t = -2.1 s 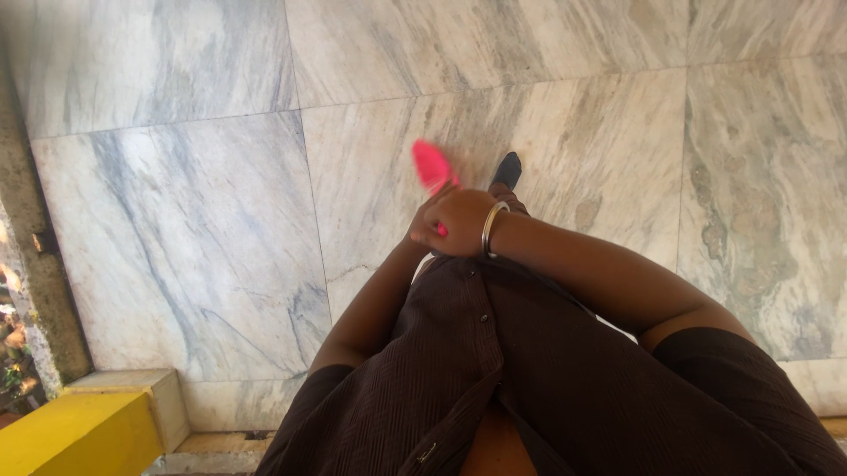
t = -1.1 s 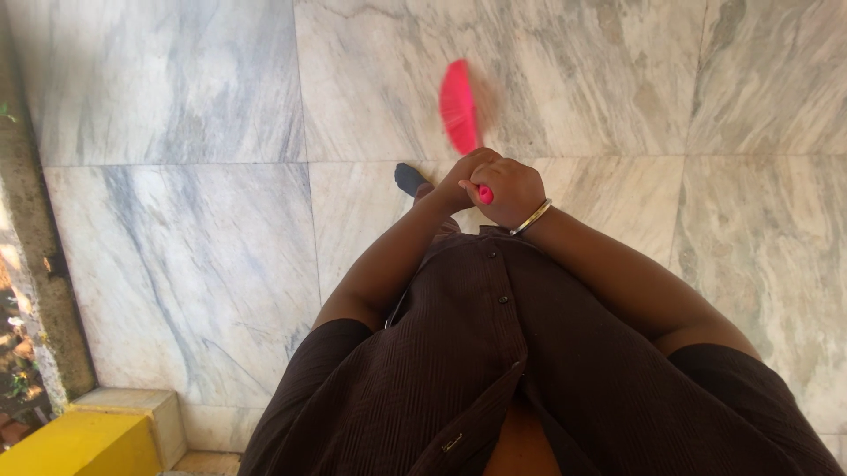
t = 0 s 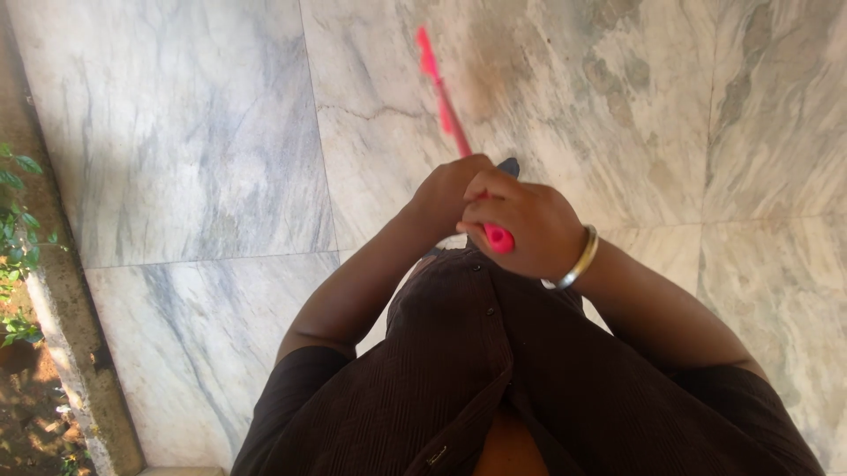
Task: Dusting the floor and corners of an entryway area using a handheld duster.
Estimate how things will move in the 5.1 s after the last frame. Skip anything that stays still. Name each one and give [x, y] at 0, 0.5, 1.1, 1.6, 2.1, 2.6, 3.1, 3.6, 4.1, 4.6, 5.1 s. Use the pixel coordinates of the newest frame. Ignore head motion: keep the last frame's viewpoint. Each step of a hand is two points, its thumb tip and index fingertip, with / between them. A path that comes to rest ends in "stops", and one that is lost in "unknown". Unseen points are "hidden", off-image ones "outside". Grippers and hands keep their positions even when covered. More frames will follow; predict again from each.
pink long-handled duster: [454, 126] [479, 47] outside outside outside outside outside outside outside outside outside
left hand: [497, 196]/[487, 185] [514, 126]/[510, 114] outside outside outside outside outside outside outside outside outside
right hand: [464, 232]/[470, 224] [504, 111]/[512, 115] outside outside outside outside outside outside outside outside outside

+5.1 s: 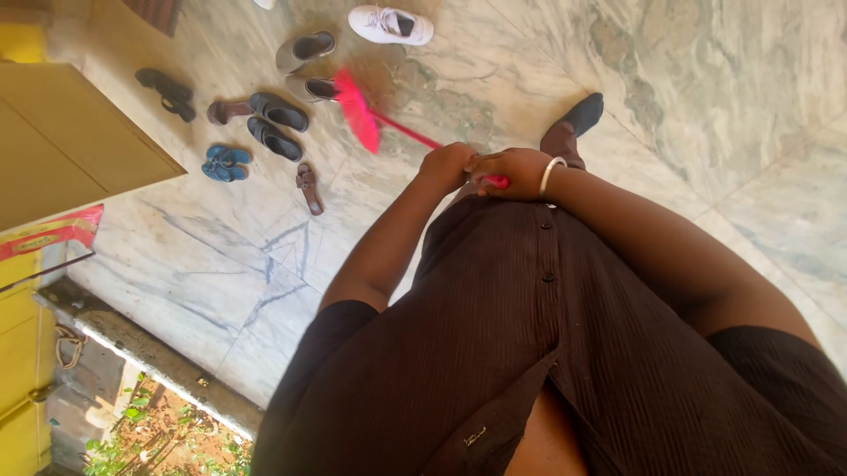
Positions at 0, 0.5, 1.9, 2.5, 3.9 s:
pink long-handled duster: [397, 127] [488, 78] outside outside outside
left hand: [472, 169]/[472, 168] [583, 108]/[561, 124] outside outside outside
right hand: [483, 196]/[473, 183] [597, 137]/[587, 125] outside outside outside

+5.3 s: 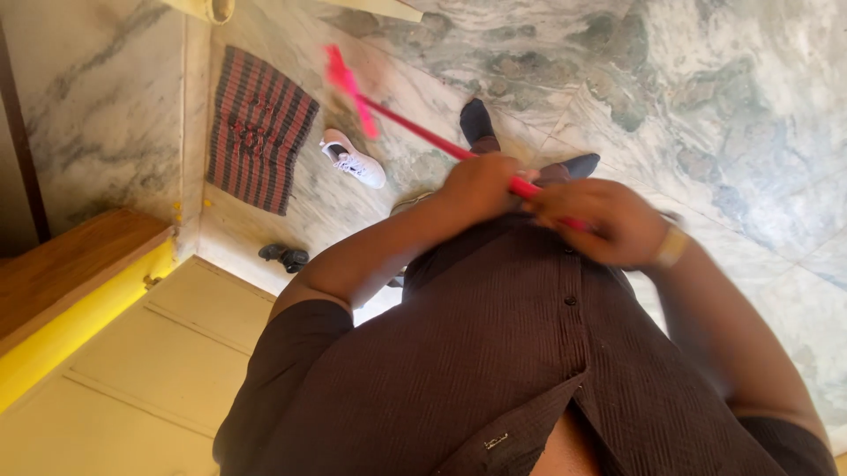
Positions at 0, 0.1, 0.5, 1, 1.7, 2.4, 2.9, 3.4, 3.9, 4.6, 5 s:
pink long-handled duster: [417, 130] [401, 136] [487, 90] [532, 46] [591, 71] [668, 109] [788, 195] [756, 168] outside [819, 214] outside
left hand: [536, 178]/[516, 186] [497, 166]/[484, 173] [570, 172]/[552, 175] [592, 135]/[579, 127] [606, 164]/[597, 160] [640, 193]/[636, 186] [720, 274]/[722, 265] [714, 231]/[708, 222] outside [762, 259]/[774, 245] outside
right hand: [568, 228]/[543, 221] [515, 209]/[496, 188] [551, 210]/[552, 196] [592, 199]/[596, 179] [602, 199]/[604, 182] [662, 224]/[662, 210] [785, 353]/[787, 341] [750, 277]/[752, 264] outside [840, 298]/[836, 291] outside

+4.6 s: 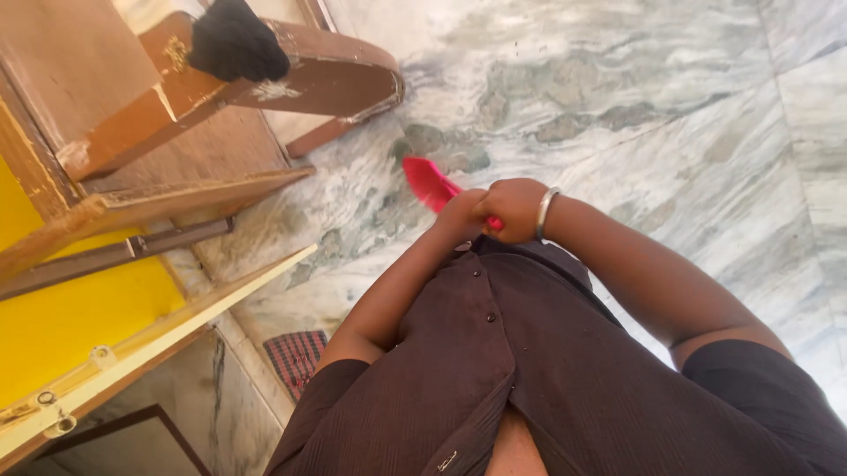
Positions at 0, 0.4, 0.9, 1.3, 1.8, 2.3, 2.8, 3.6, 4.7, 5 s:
pink long-handled duster: [443, 193] [509, 104] [553, 136] outside outside outside outside outside [580, 42] [533, 52]
left hand: [496, 221]/[494, 206] [538, 171]/[537, 154] [559, 167]/[583, 151] [489, 54]/[480, 52] [529, 57]/[521, 49] [543, 25]/[532, 24] [604, 1]/outside outside [565, 83]/[583, 82] [535, 133]/[536, 132]
right hand: [489, 230]/[488, 226] [521, 216]/[525, 202] [527, 117]/[537, 112] [447, 36]/[453, 22] outside [516, 4]/outside outside outside outside/[555, 12] [521, 75]/[528, 77]

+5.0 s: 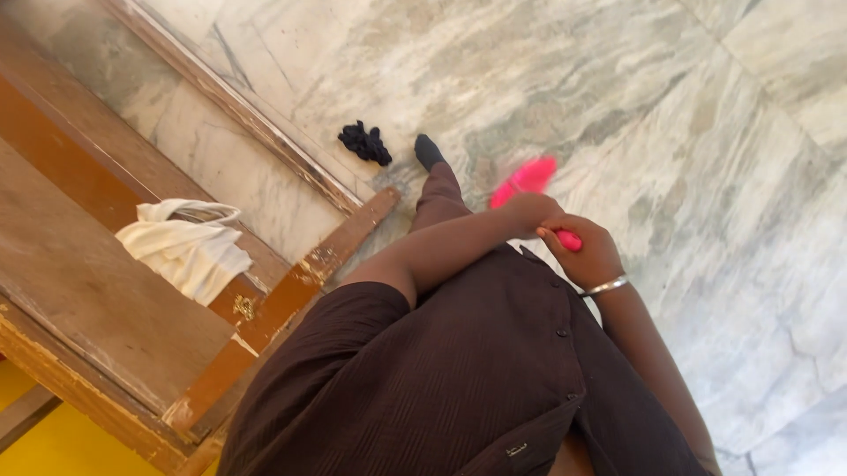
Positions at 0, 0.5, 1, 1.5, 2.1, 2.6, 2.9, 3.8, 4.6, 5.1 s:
pink long-handled duster: [529, 185] [557, 206] [447, 90] [445, 55] outside outside outside outside outside outside
left hand: [554, 233]/[553, 229] [584, 261]/[582, 254] [497, 148]/[490, 149] [471, 90]/[479, 78] outside outside outside outside outside outside
right hand: [542, 232]/[546, 228] [572, 273]/[582, 270] [481, 167]/[487, 161] [403, 61]/[420, 58] outside outside outside outside outside outside

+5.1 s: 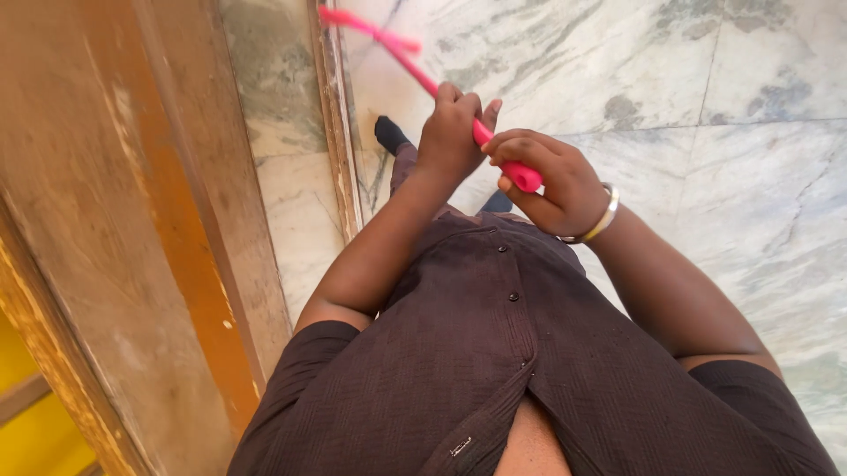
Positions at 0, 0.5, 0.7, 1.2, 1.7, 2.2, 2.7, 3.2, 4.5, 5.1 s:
pink long-handled duster: [426, 82] outside outside [427, 90] outside outside outside outside outside hidden
left hand: [496, 105]/[474, 118] outside outside [431, 174]/[445, 167] [442, 78]/[443, 60] [454, 69]/[462, 59] outside outside outside outside
right hand: [499, 180]/[495, 160] outside [353, 5]/outside [384, 135]/[392, 126] [399, 128]/[409, 119] [396, 6]/[407, 4] outside outside outside unknown

